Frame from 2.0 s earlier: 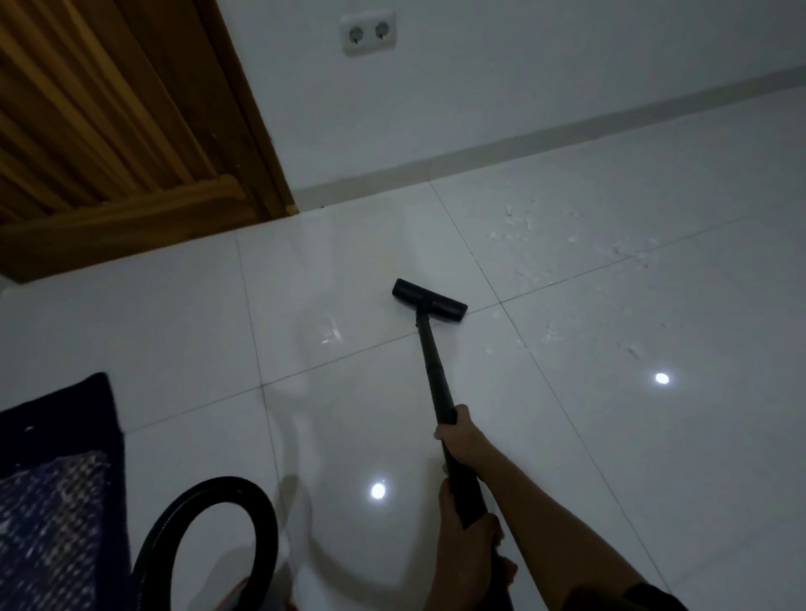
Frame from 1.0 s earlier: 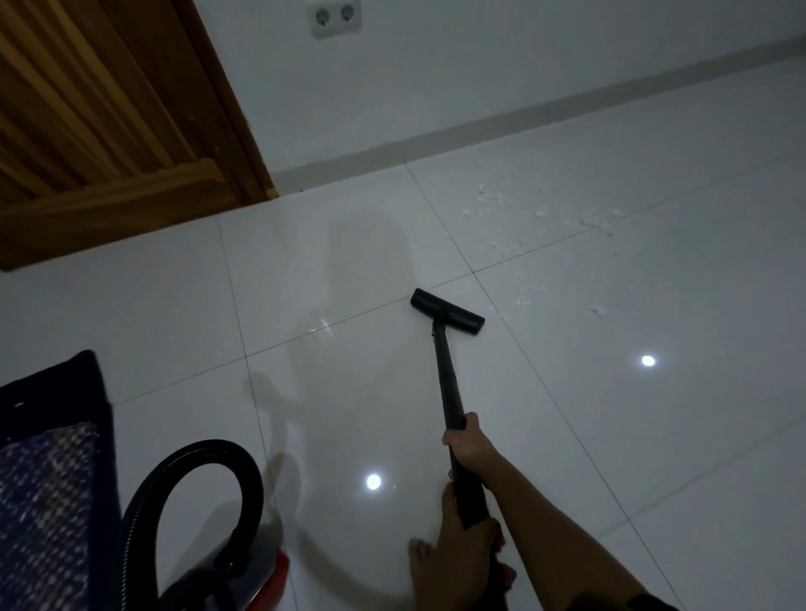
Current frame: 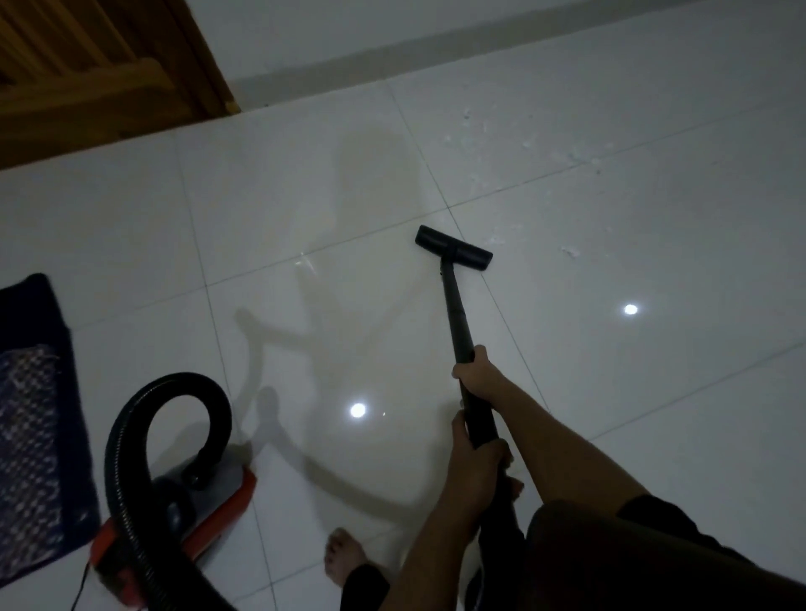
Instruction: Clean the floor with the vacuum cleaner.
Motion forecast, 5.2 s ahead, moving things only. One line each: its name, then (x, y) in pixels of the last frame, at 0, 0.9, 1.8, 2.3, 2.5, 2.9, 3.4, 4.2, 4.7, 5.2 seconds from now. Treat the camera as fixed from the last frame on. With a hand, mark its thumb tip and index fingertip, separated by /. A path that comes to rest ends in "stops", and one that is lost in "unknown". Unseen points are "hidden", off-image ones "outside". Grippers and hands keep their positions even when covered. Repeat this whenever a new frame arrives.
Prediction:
black vacuum cleaner wand with floor nozzle: (461, 338) (511, 312) (516, 279) (497, 232) (489, 217) (483, 193) (494, 159) (473, 104) (469, 85) (465, 62)
left hand: (507, 455)/(486, 407) (578, 412)/(547, 376) (591, 364)/(567, 332) (562, 297)/(535, 272) (549, 277)/(526, 256) (542, 246)/(520, 226) (558, 202)/(533, 186) (528, 139)/(509, 131) (527, 115)/(499, 113) (515, 85)/(501, 75)
right hand: (452, 373)/(467, 355) (503, 350)/(509, 328) (511, 321)/(514, 298) (493, 271)/(499, 251) (483, 258)/(490, 239) (479, 234)/(485, 216) (495, 201)/(496, 183) (471, 142)/(475, 133) (468, 123)/(468, 117) (465, 101)/(465, 94)

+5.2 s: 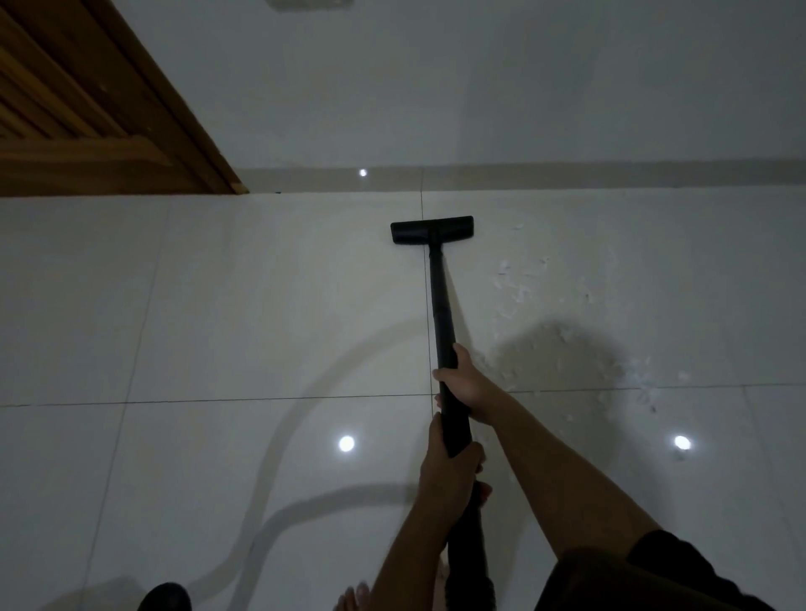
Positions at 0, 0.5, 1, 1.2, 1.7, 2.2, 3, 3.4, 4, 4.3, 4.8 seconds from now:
black vacuum cleaner wand with floor nozzle: (445, 331) (454, 316) (490, 322) (507, 326) (518, 314) (534, 309) (563, 330) (561, 345) (547, 377) (541, 398) (523, 426)
left hand: (482, 446)/(470, 412) (494, 423)/(486, 389) (527, 437)/(519, 402) (543, 442)/(534, 405) (551, 423)/(540, 385) (565, 414)/(553, 378) (584, 448)/(576, 411) (584, 468)/(575, 426) (567, 519)/(557, 466) (559, 550)/(552, 496) (533, 597)/(529, 531)
right hand: (433, 374)/(450, 342) (445, 355)/(457, 326) (477, 361)/(490, 332) (491, 363)/(505, 335) (500, 349)/(512, 323) (514, 344)/(524, 322) (535, 363)/(550, 341) (533, 376)/(548, 353) (520, 409)/(537, 383) (513, 424)/(531, 399) (495, 447)/(516, 422)

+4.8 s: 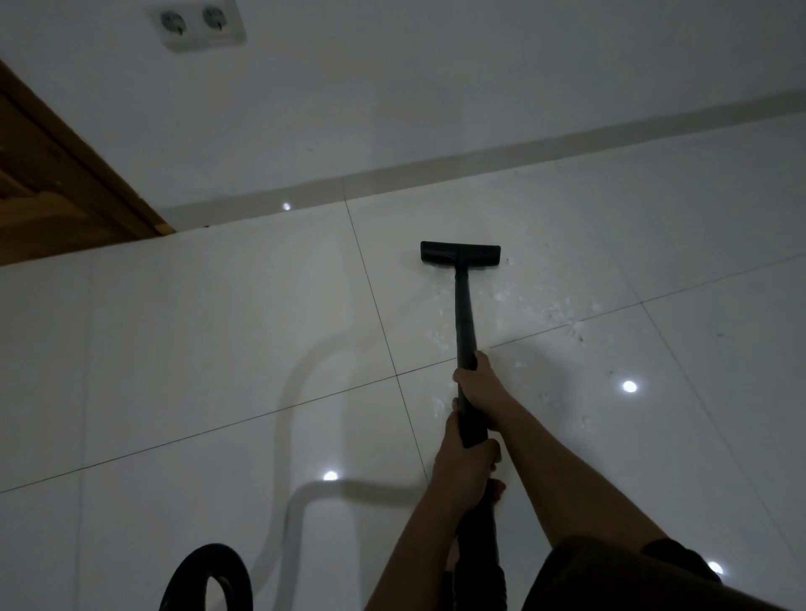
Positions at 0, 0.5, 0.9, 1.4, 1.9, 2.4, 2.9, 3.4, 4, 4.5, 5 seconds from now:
black vacuum cleaner wand with floor nozzle: (466, 344) (448, 361) (443, 350) (443, 349) (452, 397) (461, 443) (480, 485) (472, 514) (463, 570) outside outside
left hand: (497, 452)/(486, 412) (473, 466)/(470, 432) (464, 450)/(462, 418) (465, 448)/(463, 419) (472, 520)/(474, 483) (493, 597)/(493, 561) outside outside outside outside outside
right hand: (452, 374)/(464, 354) (436, 389)/(450, 368) (432, 377)/(448, 358) (432, 378)/(448, 358) (439, 422)/(456, 400) (446, 468)/(462, 438) (461, 505)/(473, 470) (449, 534)/(467, 493) (440, 580)/(461, 532) outside/(456, 597) outside

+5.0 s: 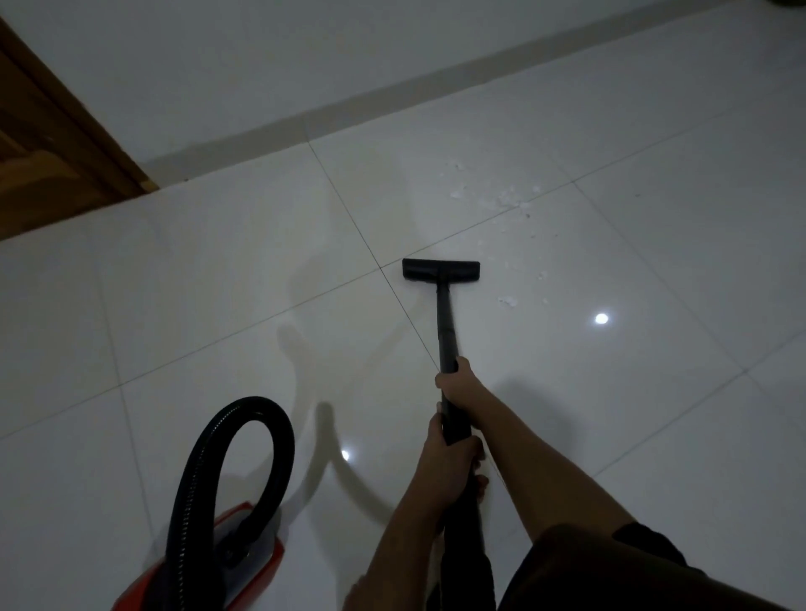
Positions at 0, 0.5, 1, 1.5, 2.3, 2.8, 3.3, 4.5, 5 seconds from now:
black vacuum cleaner wand with floor nozzle: (448, 349) (443, 379) (476, 405) (506, 410) (472, 436) (518, 434) (563, 389) (507, 282) (483, 239)
left hand: (479, 444)/(478, 417) (466, 488)/(463, 452) (492, 532)/(497, 502) (518, 540)/(521, 498) (488, 579)/(493, 548) (541, 573)/(550, 541) (600, 508)/(593, 465) (540, 351)/(532, 330) (514, 293)/(506, 275)
right hand: (439, 380)/(454, 358) (429, 410)/(447, 390) (456, 435)/(476, 414) (481, 437)/(500, 419) (448, 462)/(473, 441) (491, 461)/(510, 440) (534, 420)/(550, 402) (489, 321)/(507, 304) (468, 280)/(484, 264)

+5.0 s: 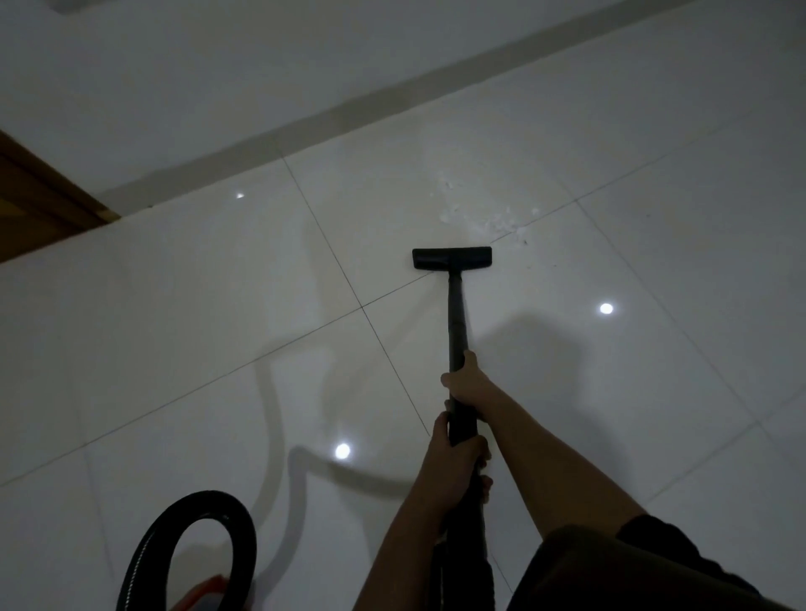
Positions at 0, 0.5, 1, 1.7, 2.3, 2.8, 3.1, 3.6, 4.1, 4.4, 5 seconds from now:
black vacuum cleaner wand with floor nozzle: (458, 343) (448, 294) (427, 243) (438, 184) (443, 154) (446, 133) (446, 115) (431, 89) (427, 81) (430, 82) (442, 97)
left hand: (488, 447)/(481, 414) (476, 379)/(466, 350) (442, 313)/(438, 284) (448, 230)/(442, 215) (451, 197)/(444, 185) (446, 170)/(446, 157) (445, 150)/(444, 128) (435, 122)/(436, 101) (429, 112)/(429, 102) (431, 117)/(431, 102) (438, 130)/(439, 120)
right hand: (443, 380)/(464, 352) (436, 336)/(454, 309) (417, 285)/(439, 266) (423, 228)/(443, 213) (425, 198)/(450, 185) (426, 175)/(452, 165) (430, 158)/(453, 150) (417, 131)/(439, 122) (415, 122)/(436, 112) (418, 125)/(439, 114) (427, 139)/(451, 128)

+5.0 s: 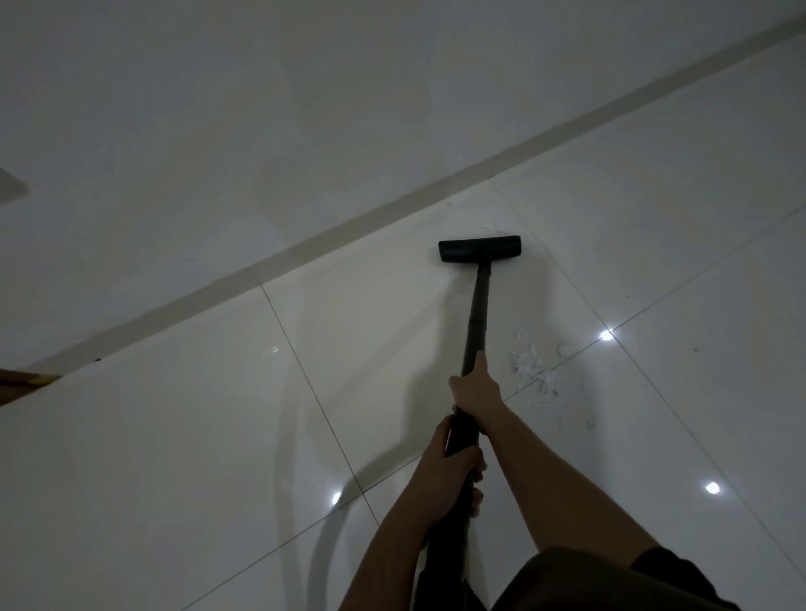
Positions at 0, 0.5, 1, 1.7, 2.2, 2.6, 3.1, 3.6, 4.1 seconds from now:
black vacuum cleaner wand with floor nozzle: (475, 341) (481, 326) (483, 315) (529, 406) (558, 459) (580, 495) (586, 542) (563, 576) outside
left hand: (482, 455)/(479, 413) (487, 432)/(482, 394) (495, 421)/(483, 380) (530, 542)/(527, 490) outside/(547, 549) outside/(577, 602) outside outside outside
right hand: (453, 382)/(481, 349) (460, 368)/(486, 337) (463, 357)/(488, 325) (495, 441)/(530, 409) (517, 489)/(555, 455) (535, 522)/(566, 482) (543, 562)/(573, 519) (519, 593)/(552, 548) outside/(549, 580)

